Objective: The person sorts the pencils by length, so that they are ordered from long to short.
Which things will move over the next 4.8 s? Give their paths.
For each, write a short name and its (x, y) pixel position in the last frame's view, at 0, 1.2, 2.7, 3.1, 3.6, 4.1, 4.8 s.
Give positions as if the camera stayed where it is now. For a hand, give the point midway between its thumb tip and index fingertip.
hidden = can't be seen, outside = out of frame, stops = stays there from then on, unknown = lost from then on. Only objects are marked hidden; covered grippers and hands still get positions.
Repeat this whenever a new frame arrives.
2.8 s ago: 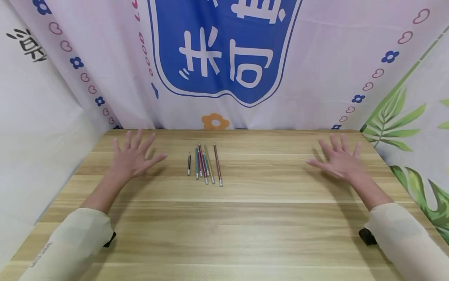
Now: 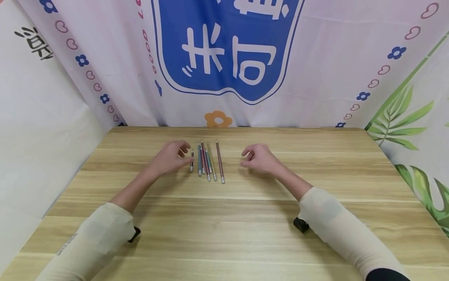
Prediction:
long red striped pencil: (220, 162) (220, 161) (249, 152) (265, 150) (280, 148) (287, 147) (289, 147)
left hand: (186, 154) (197, 167) (203, 174) (204, 176) (199, 177) stops
right hand: (235, 161) (214, 169) (243, 158) (259, 155) (274, 153) (281, 153) (282, 152)

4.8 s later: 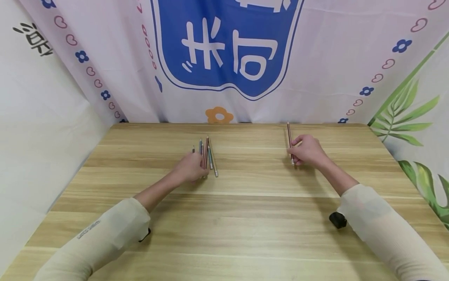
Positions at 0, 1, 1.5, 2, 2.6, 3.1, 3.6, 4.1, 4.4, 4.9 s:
long red striped pencil: (290, 144) (291, 143) (300, 145) (307, 147) (310, 148) (317, 152) (321, 154) stops
long red striped pencil: (206, 156) (206, 156) (208, 154) (209, 154) (209, 153) (210, 152) (217, 144) (230, 144) (240, 146) (252, 148)
left hand: (199, 174) (200, 156) (200, 155) (203, 153) (203, 153) (204, 152) (209, 147) (226, 144) (235, 145) (247, 148)
right hand: (284, 149) (285, 149) (293, 151) (300, 153) (302, 153) (309, 156) (314, 160) (316, 160) (317, 161) (318, 156)

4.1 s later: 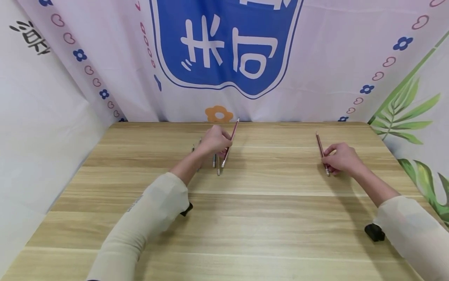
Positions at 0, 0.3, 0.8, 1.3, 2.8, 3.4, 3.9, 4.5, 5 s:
long red striped pencil: (230, 143) (239, 145) (252, 147) (260, 149) (283, 154) (289, 156) (294, 155) (297, 154) (298, 154)
left hand: (225, 143) (235, 144) (247, 147) (254, 149) (277, 155) (284, 156) (289, 154) (292, 151) (294, 149)
right hand: (316, 159) (317, 160) (319, 155) (313, 150) stops

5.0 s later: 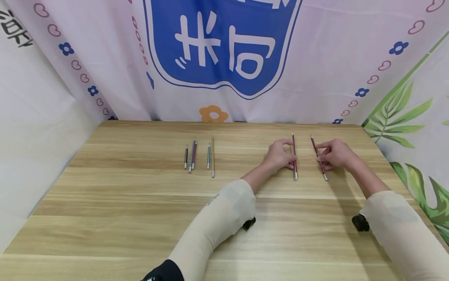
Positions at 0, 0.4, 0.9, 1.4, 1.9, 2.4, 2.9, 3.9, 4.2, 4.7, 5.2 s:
long red striped pencil: (294, 156) (295, 156) (298, 157) (301, 158) (303, 155) (305, 154) (303, 155) (307, 156) stops
left hand: (289, 151) (291, 151) (294, 153) (297, 153) (299, 152) (299, 158) (299, 155) (304, 156) (306, 156) (306, 155) (295, 153)

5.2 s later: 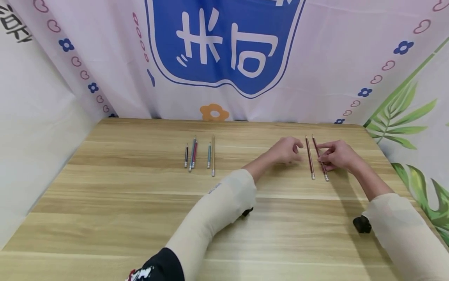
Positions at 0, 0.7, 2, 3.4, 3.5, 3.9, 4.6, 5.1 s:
left hand: (296, 153) (277, 148) (223, 139) (196, 144) (194, 145) (189, 147) stops
right hand: (311, 153) (311, 153) (286, 147) (249, 152) (246, 153) (235, 155) (211, 157) (208, 153)

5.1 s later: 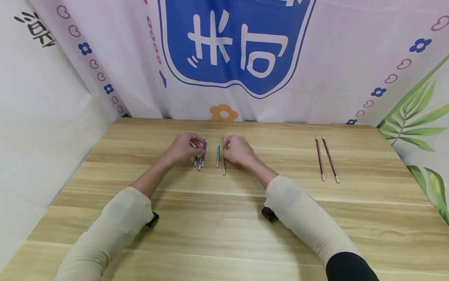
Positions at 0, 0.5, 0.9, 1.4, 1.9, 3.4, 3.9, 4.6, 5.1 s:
yellow pencil: (224, 155) (229, 153) (234, 152) (243, 153) (258, 153) (288, 153) (290, 153) (303, 154) (306, 154)
right hand: (217, 152) (221, 151) (227, 153) (235, 150) (248, 147) (278, 148) (280, 147) (293, 147) (296, 149)

